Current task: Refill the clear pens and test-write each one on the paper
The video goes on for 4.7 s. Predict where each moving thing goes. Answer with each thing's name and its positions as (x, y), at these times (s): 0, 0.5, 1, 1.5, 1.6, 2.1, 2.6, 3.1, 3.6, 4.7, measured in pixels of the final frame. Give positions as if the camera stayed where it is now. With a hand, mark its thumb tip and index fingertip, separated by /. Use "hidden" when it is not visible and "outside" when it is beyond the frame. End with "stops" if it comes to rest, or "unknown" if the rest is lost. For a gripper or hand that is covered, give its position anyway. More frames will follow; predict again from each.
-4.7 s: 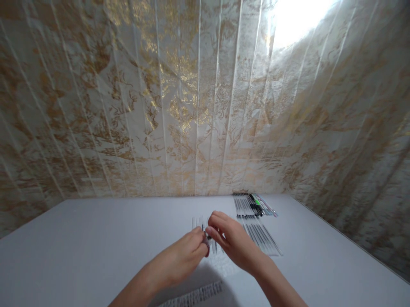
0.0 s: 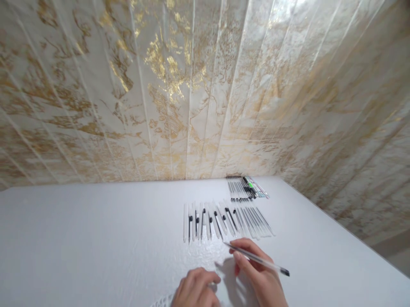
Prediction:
clear pen with black end cap: (256, 258) (252, 290) (275, 228) (279, 224) stops
clear pen barrel: (184, 223) (184, 223) (184, 223) (186, 211) (186, 212) (182, 213) (174, 205) (183, 209) (198, 216) (215, 219)
black ink refill: (189, 229) (189, 229) (189, 229) (189, 229) (189, 229) (182, 218) (176, 209) (170, 207) (197, 230) (251, 190)
small black pen end cap: (191, 218) (191, 218) (191, 218) (191, 218) (191, 218) (191, 218) (191, 218) hidden hidden (210, 239)
right hand: (235, 252)/(233, 252) (225, 290)/(224, 291) (258, 224)/(251, 221) (268, 212)/(263, 215) (269, 210)/(264, 213) (269, 212)/(262, 210) (226, 213)/(214, 208) (186, 215)/(179, 209) (205, 199)/(207, 208) (269, 170)/(260, 178)

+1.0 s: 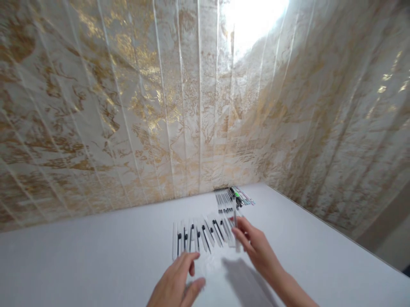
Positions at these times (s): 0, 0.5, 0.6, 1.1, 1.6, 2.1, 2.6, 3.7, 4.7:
clear pen with black end cap: (236, 229) (256, 228) stops
clear pen barrel: (173, 240) (174, 231) (175, 231) (171, 233) (163, 227) (169, 228) (179, 231) (192, 231) (177, 210)
black ink refill: (177, 245) (177, 245) (177, 245) (171, 237) (165, 230) (159, 228) (176, 242) (211, 200) (176, 213)
small black pen end cap: (180, 236) (180, 236) (180, 236) (180, 236) (180, 236) hidden hidden (194, 252) (186, 221)
right hand: (236, 230)/(231, 229) (252, 218)/(249, 222) (253, 217)/(250, 220) (252, 218)/(247, 218) (209, 225)/(199, 222) (175, 234)/(167, 229) (184, 214)/(188, 223) (227, 182)/(225, 189) (181, 228)/(182, 220)

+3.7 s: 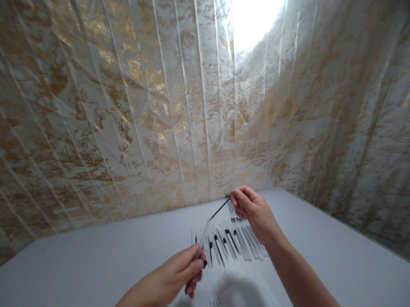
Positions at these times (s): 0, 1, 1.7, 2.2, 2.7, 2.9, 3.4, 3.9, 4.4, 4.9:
clear pen barrel: (202, 241) (185, 219) (189, 230) (193, 234) (196, 236) (192, 233) (193, 239) (192, 236) stops
black ink refill: (220, 209) (184, 222) (186, 233) (189, 237) (192, 238) (188, 237) (189, 241) (187, 238) (187, 237) (186, 235)
small black pen end cap: (205, 263) (196, 230) (212, 210) (210, 220) (212, 226) (212, 226) (211, 228) hidden hidden hidden
left hand: (208, 259)/(204, 269) (195, 228)/(201, 236) (189, 239)/(196, 238) (190, 245)/(196, 244) (189, 248)/(194, 253) (188, 247)/(194, 251) (188, 249)/(195, 254) (187, 247)/(193, 252) (186, 243)/(192, 248) (185, 239)/(190, 247)
right hand: (235, 189)/(235, 196) (190, 238)/(191, 229) (211, 213)/(208, 210) (207, 222)/(205, 222) (207, 215)/(218, 232) (206, 217)/(213, 229) (206, 221)/(218, 235) stops

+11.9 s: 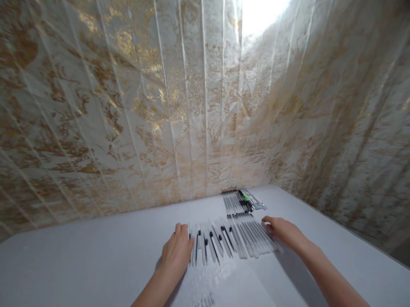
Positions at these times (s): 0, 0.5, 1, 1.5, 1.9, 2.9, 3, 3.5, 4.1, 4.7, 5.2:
clear pen barrel: (187, 235) (186, 234) (187, 226) (196, 238) (197, 242) (193, 223) (194, 223) (195, 229) (192, 236) (184, 234) (184, 232)
black ink refill: (190, 240) (185, 240) (186, 246) (222, 205) (213, 217) (190, 228) (191, 228) (193, 233) (190, 240) (179, 236) (180, 233)
small black pen end cap: hidden hidden hidden hidden hidden (212, 205) (212, 206) (208, 213) (207, 217) (205, 222) hidden
left hand: (188, 238)/(187, 233) (178, 244)/(179, 243) (187, 234)/(184, 242) (196, 253)/(191, 256) (202, 257)/(195, 260) (191, 230)/(197, 235) (192, 232)/(197, 235) (196, 239)/(202, 243) (195, 248)/(205, 250) (187, 240)/(190, 247) (185, 238)/(190, 238)
right hand: (270, 226)/(262, 224) (234, 231)/(224, 227) (191, 216)/(191, 223) (236, 182)/(235, 191) (220, 194)/(220, 203) (207, 209)/(212, 210) (207, 210)/(211, 210) (203, 218)/(206, 217) (200, 223)/(205, 222) (197, 231)/(203, 233) (194, 225)/(203, 236)

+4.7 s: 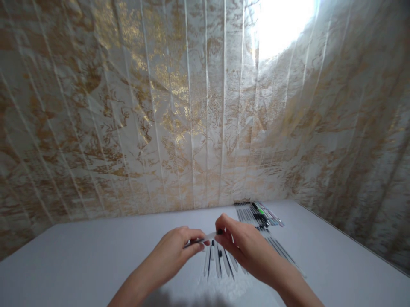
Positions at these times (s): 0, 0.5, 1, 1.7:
left hand: (206, 245)/(209, 253) (203, 243)/(207, 245) (203, 242)/(206, 244) (203, 246)/(208, 250)
right hand: (217, 237)/(222, 240) (213, 231)/(221, 244) (215, 230)/(225, 244) (220, 227)/(226, 240)

